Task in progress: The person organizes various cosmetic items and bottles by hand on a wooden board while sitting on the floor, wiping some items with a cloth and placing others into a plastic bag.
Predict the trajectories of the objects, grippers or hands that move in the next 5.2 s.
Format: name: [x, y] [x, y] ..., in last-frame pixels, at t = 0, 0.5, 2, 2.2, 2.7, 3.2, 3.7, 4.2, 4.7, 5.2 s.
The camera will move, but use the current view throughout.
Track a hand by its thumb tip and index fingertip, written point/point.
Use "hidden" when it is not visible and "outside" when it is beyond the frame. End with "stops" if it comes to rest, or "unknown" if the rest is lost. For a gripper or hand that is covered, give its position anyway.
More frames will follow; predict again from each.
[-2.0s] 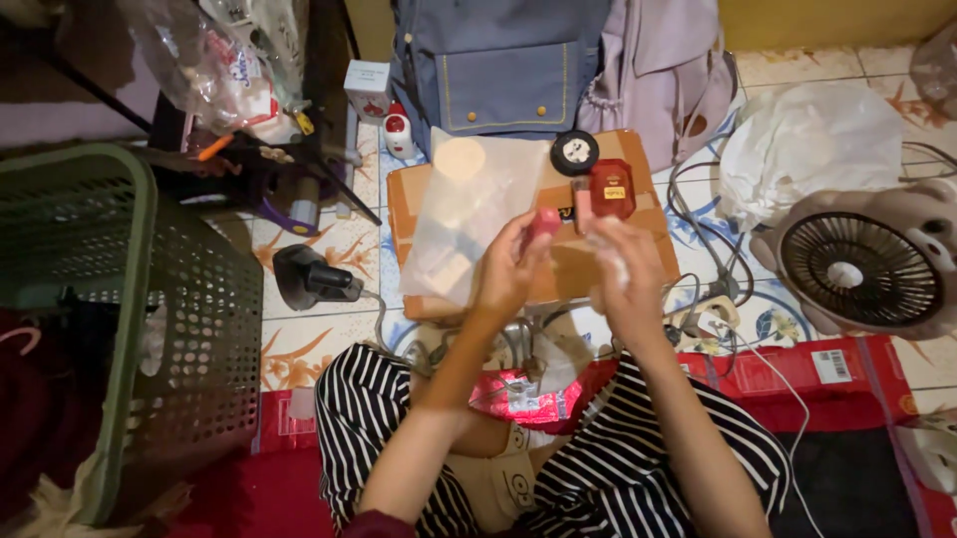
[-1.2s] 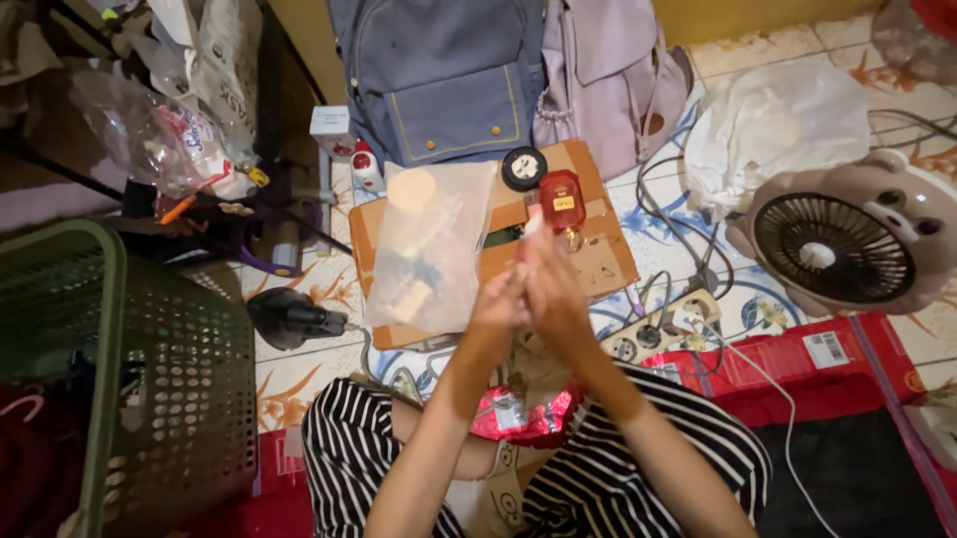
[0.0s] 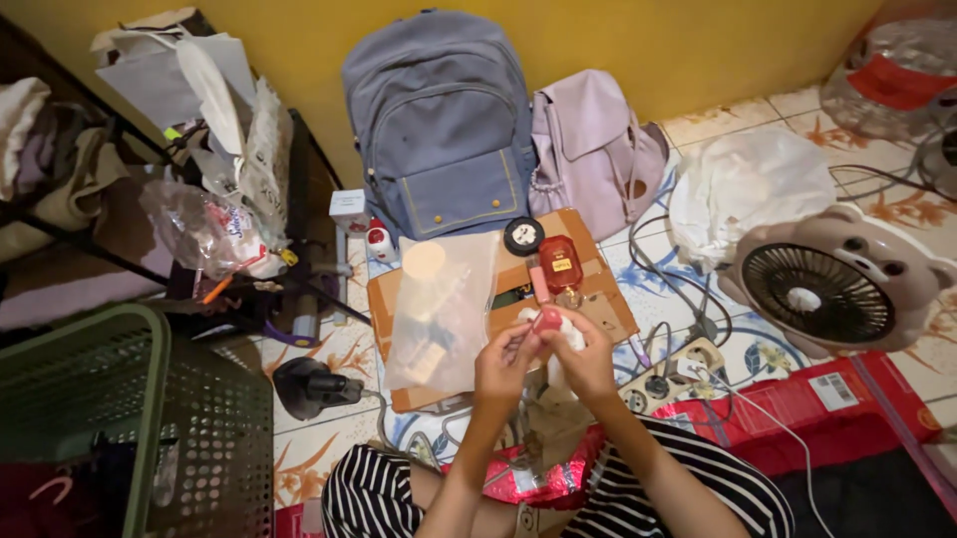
small dark pink cosmetic bottle: [546, 323] [531, 306] [476, 282] [463, 307] [467, 317] stops
round black compact: [523, 235] [523, 235] [523, 235] [523, 235] [524, 228] [555, 217] [535, 332] [568, 360] [522, 358] [527, 372]
white wiping cloth: [567, 332] [537, 321] [501, 314] [516, 327] [542, 226] [566, 268] [544, 293] [572, 321] [509, 319] [519, 340]
right hand: [541, 329]/[550, 303] [534, 343]/[529, 306] [492, 283]/[495, 275] [492, 307]/[486, 299] [526, 251]/[535, 215] [591, 204]/[549, 196] [525, 351]/[535, 294] [602, 302]/[576, 297] [503, 370]/[512, 313] [527, 342]/[518, 305]

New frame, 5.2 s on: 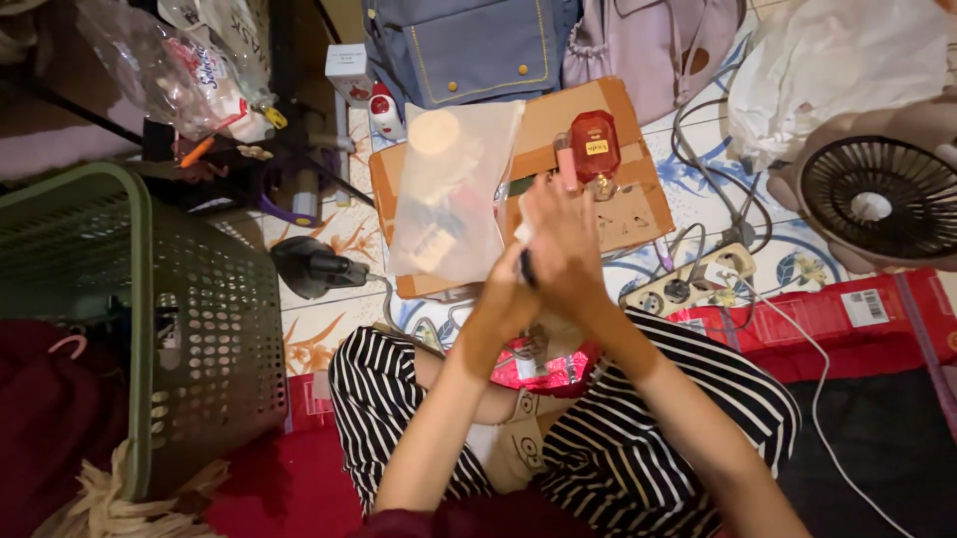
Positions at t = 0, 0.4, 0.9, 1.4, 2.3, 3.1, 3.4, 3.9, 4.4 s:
round black compact: [528, 267] [556, 261] [533, 268] [519, 271] [507, 172] [476, 164] stops
light pink lip gloss tube: [567, 163] [567, 163] [567, 163] [567, 163] [567, 163] hidden hidden hidden [566, 251]
white wiping cloth: [523, 233] [605, 196] [529, 224] [541, 254] [530, 210] [608, 178] [599, 214] [580, 289] [563, 199]
frosted plastic zip bag: [453, 191] [453, 191] [453, 191] [453, 191] [449, 172] [450, 185] [447, 187] [455, 187] [455, 187]
left hand: [523, 234]/[544, 233] [527, 225]/[571, 226] [524, 229]/[552, 233] [510, 246]/[485, 231] [472, 190]/[468, 188] [495, 213]/[489, 196] [510, 219]/[496, 187] [566, 263]/[571, 257] [564, 268]/[567, 236]
right hand: [532, 236]/[526, 194] [613, 177]/[601, 166] [520, 234]/[526, 213] [522, 264]/[516, 232] [523, 170]/[539, 165] [552, 147]/[558, 147] [544, 154]/[543, 143] [544, 203]/[563, 206] [583, 206]/[571, 183]

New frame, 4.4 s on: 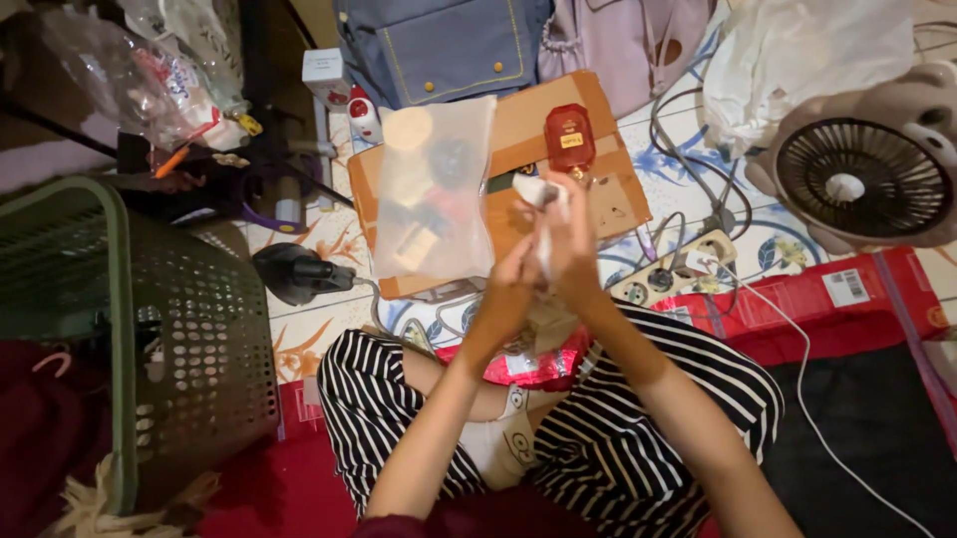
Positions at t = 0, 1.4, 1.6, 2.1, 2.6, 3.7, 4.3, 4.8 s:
light pink lip gloss tube: [541, 247] [518, 219] [491, 230] [520, 236] [526, 254] [487, 176] [455, 172] hidden
red perfume bottle: [570, 138] [570, 138] [570, 138] [570, 138] [570, 138] [570, 138] [570, 138] [484, 189]
white wiping cloth: [535, 194] [536, 242] [529, 249] [540, 269] [560, 231] [518, 191] [600, 129] [516, 209]
left hand: [541, 263]/[544, 231] [478, 215]/[492, 203] [514, 222]/[504, 204] [513, 232]/[512, 198] [511, 239]/[516, 204] [445, 191]/[443, 184] [480, 212]/[473, 193] [479, 171]/[470, 164]
right hand: [555, 201]/[544, 179] [506, 241]/[522, 214] [511, 247]/[520, 234] [557, 214]/[539, 252] [553, 210]/[547, 191] [505, 173]/[516, 184] [536, 164]/[590, 117] [483, 218]/[504, 173]

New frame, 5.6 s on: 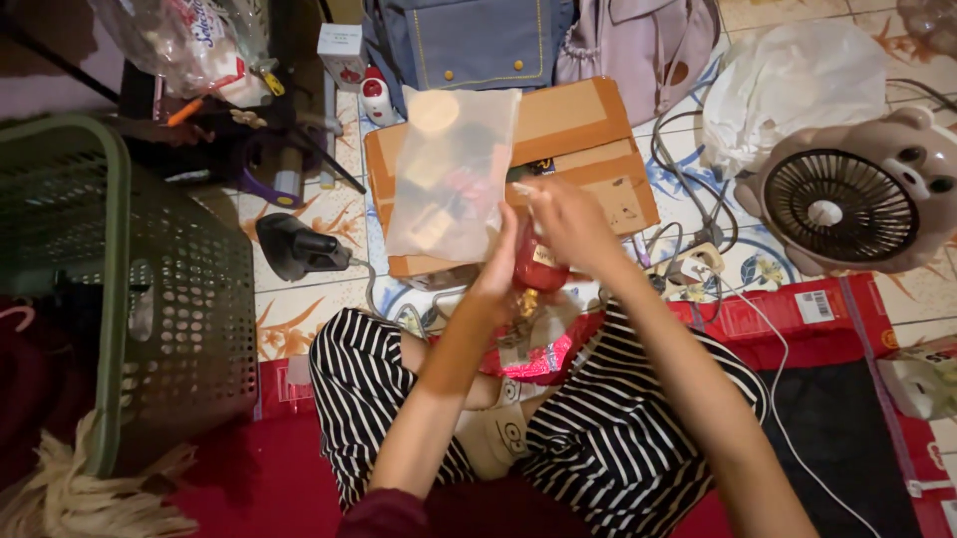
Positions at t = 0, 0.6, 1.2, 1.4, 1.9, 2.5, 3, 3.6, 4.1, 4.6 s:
red perfume bottle: [540, 259] [510, 221] [490, 219] [511, 215] [513, 230] [515, 249] [505, 239] [555, 181] hidden hidden
white wiping cloth: [523, 193] [491, 237] [543, 250] [546, 253] [484, 254] [555, 203] [530, 247] [567, 221] [503, 153] [542, 162]
frosted plastic zip bag: [452, 173] [452, 173] [452, 173] [452, 173] [452, 173] [452, 173] [452, 173] [451, 164] [440, 154] [446, 162]
left hand: [500, 198]/[571, 231] [493, 192]/[532, 209] [444, 195]/[508, 202] [478, 209]/[488, 196] [484, 214]/[526, 215] [492, 186]/[538, 200] [496, 207]/[497, 224] [507, 194]/[491, 177] [475, 156]/[472, 155] [490, 196]/[479, 178]
right hand: [530, 196]/[519, 198] [500, 276]/[484, 238] [571, 233]/[551, 211] [517, 255]/[542, 216] [488, 246]/[478, 205] [574, 150]/[569, 165] [496, 287]/[516, 240] [565, 190]/[566, 201] [484, 147]/[495, 137] [521, 180]/[548, 163]

